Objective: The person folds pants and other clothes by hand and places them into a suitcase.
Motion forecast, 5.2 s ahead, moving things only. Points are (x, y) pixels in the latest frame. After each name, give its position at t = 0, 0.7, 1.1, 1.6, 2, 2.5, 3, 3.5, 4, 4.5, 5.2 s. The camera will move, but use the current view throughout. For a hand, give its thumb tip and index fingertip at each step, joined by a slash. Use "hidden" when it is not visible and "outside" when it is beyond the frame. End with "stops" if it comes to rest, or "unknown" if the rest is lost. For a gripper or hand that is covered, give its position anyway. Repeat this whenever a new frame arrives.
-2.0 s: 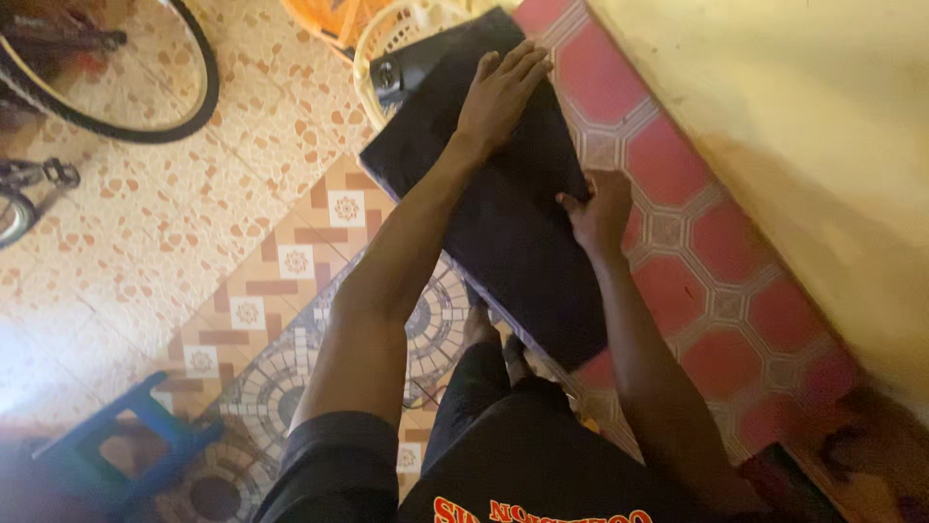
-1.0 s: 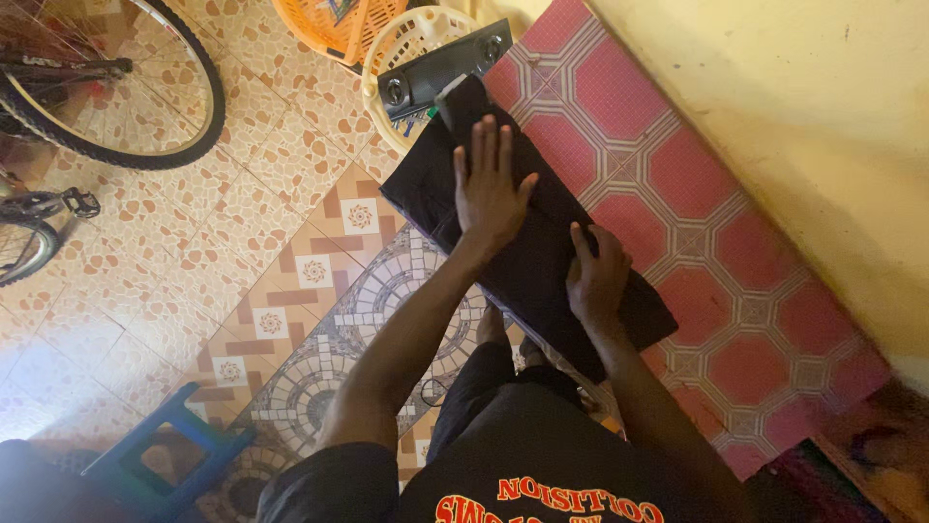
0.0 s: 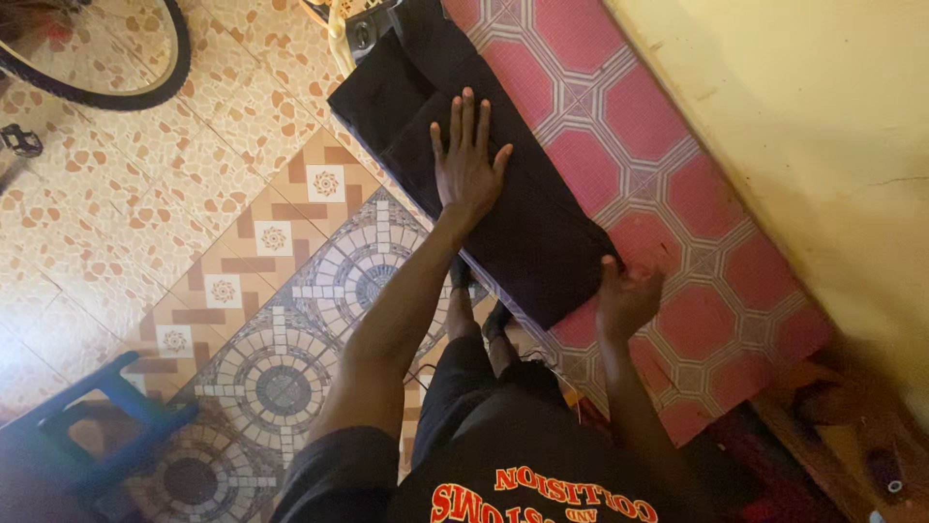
black trousers with grey waist patch: (479, 167) (466, 150) (404, 89) (374, 71) (382, 73) (382, 78) (394, 76) (394, 76) (391, 73) (334, 185) (249, 429)
left hand: (509, 145)/(481, 98) (499, 149)/(474, 108) (390, 128)/(408, 115) (362, 96)/(359, 92) (348, 89)/(358, 93) (349, 93)/(334, 105) (382, 53)/(351, 8) (376, 60)/(352, 14) (389, 78)/(352, 39) (291, 177)/(322, 137) (181, 515)/(200, 449)
right hand: (606, 256)/(647, 258) (529, 221)/(527, 206) (374, 40)/(386, 39) outside outside outside (408, 47)/(421, 16) (396, 131)/(415, 102) (445, 120)/(472, 121) (366, 273)/(316, 218) (232, 416)/(235, 370)

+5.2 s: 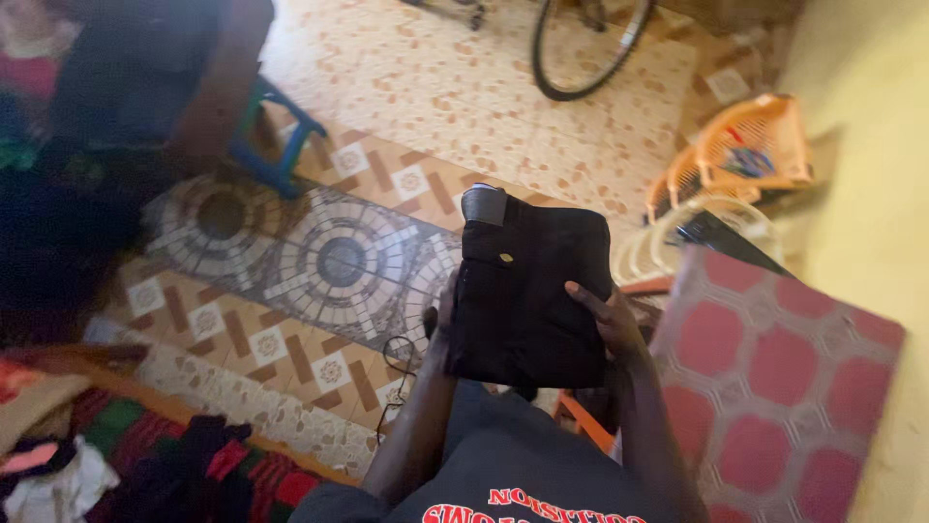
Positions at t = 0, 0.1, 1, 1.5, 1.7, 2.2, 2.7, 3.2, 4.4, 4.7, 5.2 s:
black trousers with grey waist patch: (530, 293) (501, 288) (350, 182) (318, 140) (294, 120) (261, 72) (292, 75) (309, 71) stops
left hand: (459, 268)/(495, 262) (411, 257)/(451, 249) (271, 175)/(291, 166) (245, 130)/(264, 128) (215, 91)/(229, 101) (192, 23)/(202, 36) (244, 34)/(241, 40) (264, 57)/(235, 29) (243, 100)/(217, 92) (227, 147)/(199, 147) (153, 205)/(117, 209)
right hand: (571, 291)/(567, 272) (532, 279)/(533, 256) (345, 131)/(342, 123) (316, 74)/(310, 77) (296, 59)/(291, 57) (254, 30)/(264, 13) (273, 41)/(296, 10) (259, 48)/(269, 18) (244, 94)/(233, 54) (227, 141)/(216, 104) (154, 194)/(133, 157)

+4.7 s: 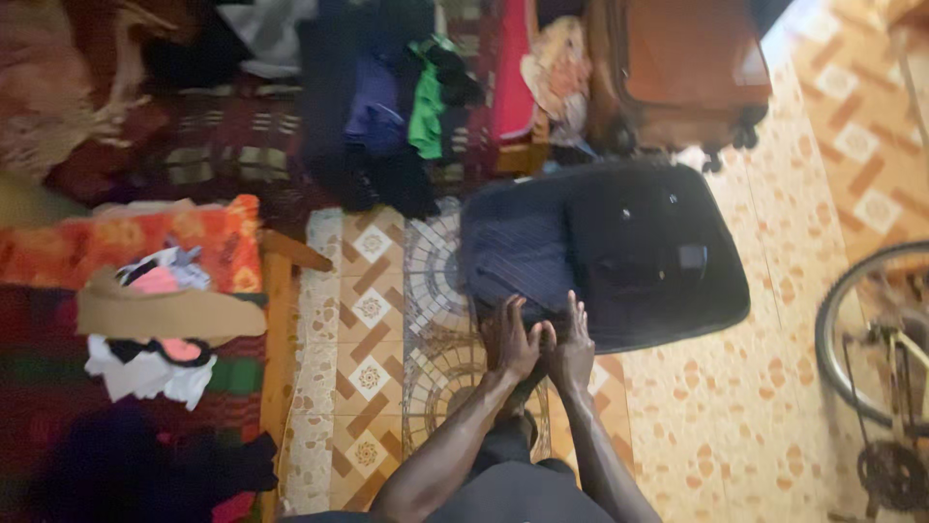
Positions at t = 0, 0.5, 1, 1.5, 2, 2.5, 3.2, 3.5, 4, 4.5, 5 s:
navy blue shorts: (374, 109) (374, 109) (374, 109) (374, 109) (374, 109) (374, 109) (224, 144) (133, 102) (220, 68) (237, 45) (237, 45)
small black shorts with drawstring: (456, 80) (456, 80) (456, 80) (456, 80) (456, 80) (456, 80) (331, 121) (306, 137) (314, 82) (358, 54) (383, 70)
green shorts with white stripes: (425, 105) (425, 105) (425, 105) (425, 105) (425, 105) (425, 105) (425, 105) (425, 105) (425, 105) (282, 121) (283, 85)
left hand: (540, 325)/(521, 298) (440, 299)/(416, 272) (370, 226)/(345, 204) (314, 207)/(288, 183) (296, 203)/(269, 179) (306, 198)/(271, 178) (284, 156)/(251, 128) (244, 163)/(234, 123) (333, 157)/(323, 125) (330, 106)/(291, 100) (313, 112)/(276, 106)
right hand: (545, 322)/(575, 291) (451, 292)/(472, 252) (370, 217)/(379, 175) (314, 194)/(323, 150) (289, 185)/(301, 142) (339, 188)/(357, 162) (371, 158)/(378, 141) (358, 146)/(357, 146) (335, 150)/(345, 123) (366, 112)/(388, 81) (331, 178)/(351, 149)

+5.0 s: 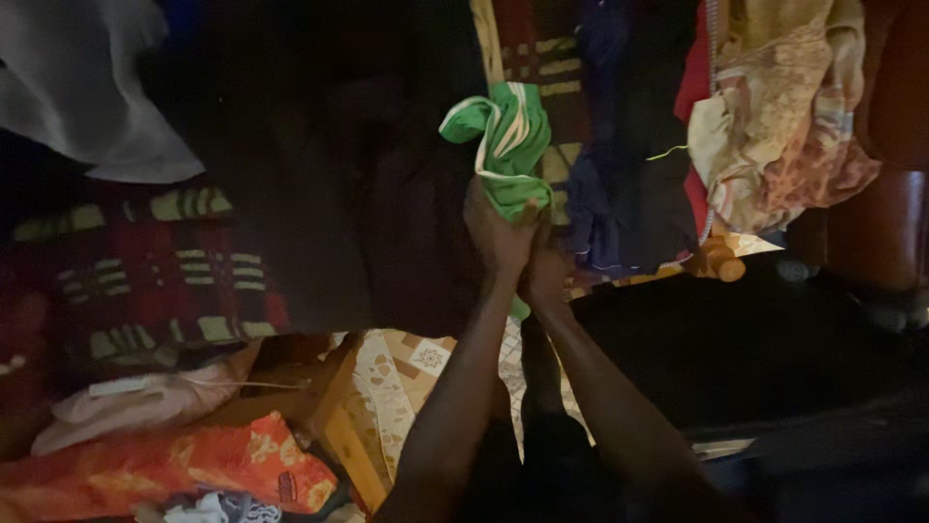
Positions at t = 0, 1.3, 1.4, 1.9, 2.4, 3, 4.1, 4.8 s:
green shorts with white stripes: (508, 157) (689, 222) (578, 279) stops
blue-black garment: (414, 167) (436, 158) (445, 166) (508, 223) (625, 253) (655, 185) (614, 231) (614, 231)
dark maroon trousers: (421, 283) (421, 283) (421, 283) (421, 283) (421, 283) (421, 283) (449, 229) (480, 259)
left hand: (533, 193)/(482, 171) (465, 186)/(416, 167) (462, 185)/(415, 167) (527, 303)/(505, 275) (627, 314)/(662, 289) (463, 206)/(391, 185) (457, 278)/(443, 262) (453, 199)/(478, 185)
right hand: (516, 251)/(547, 218) (611, 303)/(632, 286) (560, 288)/(586, 260) (531, 237)/(542, 214) (585, 357)/(613, 304) (628, 240)/(701, 205) (501, 265)/(524, 250) (518, 375)/(568, 317)

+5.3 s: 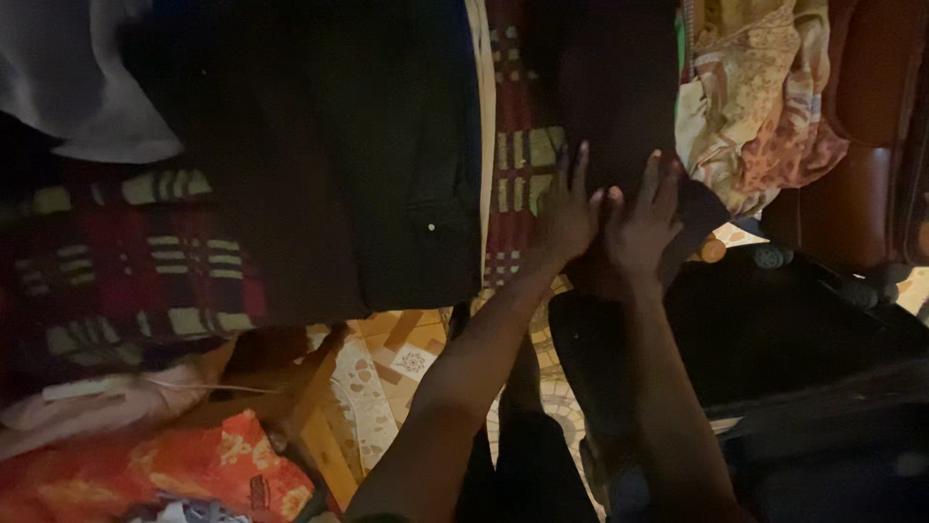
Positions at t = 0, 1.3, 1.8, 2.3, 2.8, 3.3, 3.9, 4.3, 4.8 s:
dark maroon trousers: (621, 123) (660, 314) (660, 314) (660, 314) (660, 314) (660, 314) (660, 314) hidden hidden
charcoal black jeans: (269, 167) (368, 173) (312, 234) outside hidden hidden hidden hidden hidden
left hand: (604, 185)/(579, 138) (437, 148)/(395, 127) (399, 247)/(399, 208) (416, 403)/(443, 363) (675, 466)/(697, 409) outside outside outside outside
right hand: (615, 186)/(663, 155) (485, 142)/(534, 117) (496, 261)/(519, 231) (523, 406)/(542, 365) outside outside outside outside outside

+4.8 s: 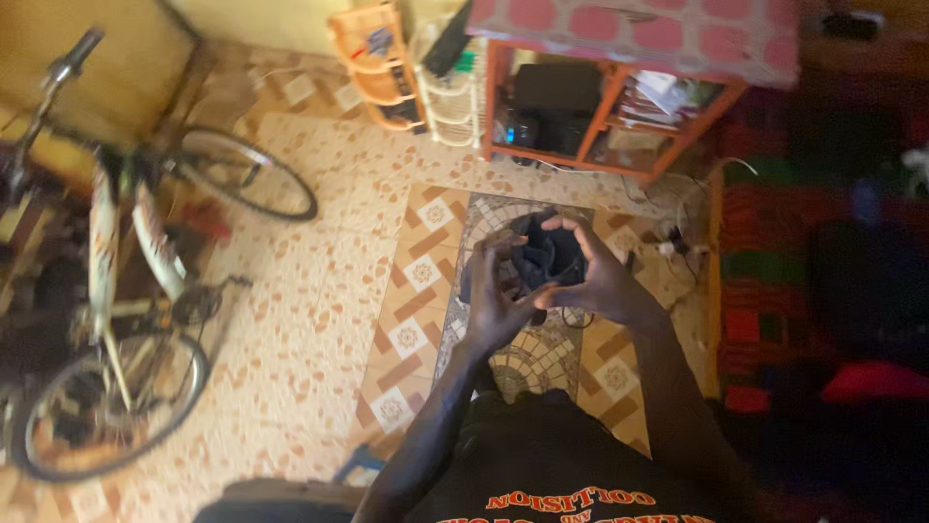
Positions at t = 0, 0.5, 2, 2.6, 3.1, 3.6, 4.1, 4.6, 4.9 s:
charcoal black jeans: (534, 261) (524, 189) (529, 56) (517, 76) (521, 63) (542, 79) (535, 48) (495, 1) outside
left hand: (559, 291)/(524, 241) (501, 165)/(494, 139) (533, 25)/(534, 4) outside (525, 2)/outside (537, 40)/(530, 24) (537, 44)/(539, 9) (482, 15)/outside (459, 2)/outside
right hand: (549, 282)/(550, 230) (563, 180)/(575, 152) (533, 53)/(559, 41) (538, 141)/(544, 138) (553, 110)/(562, 115) (561, 45)/(579, 52) (544, 24)/(551, 18) outside/(505, 13) outside

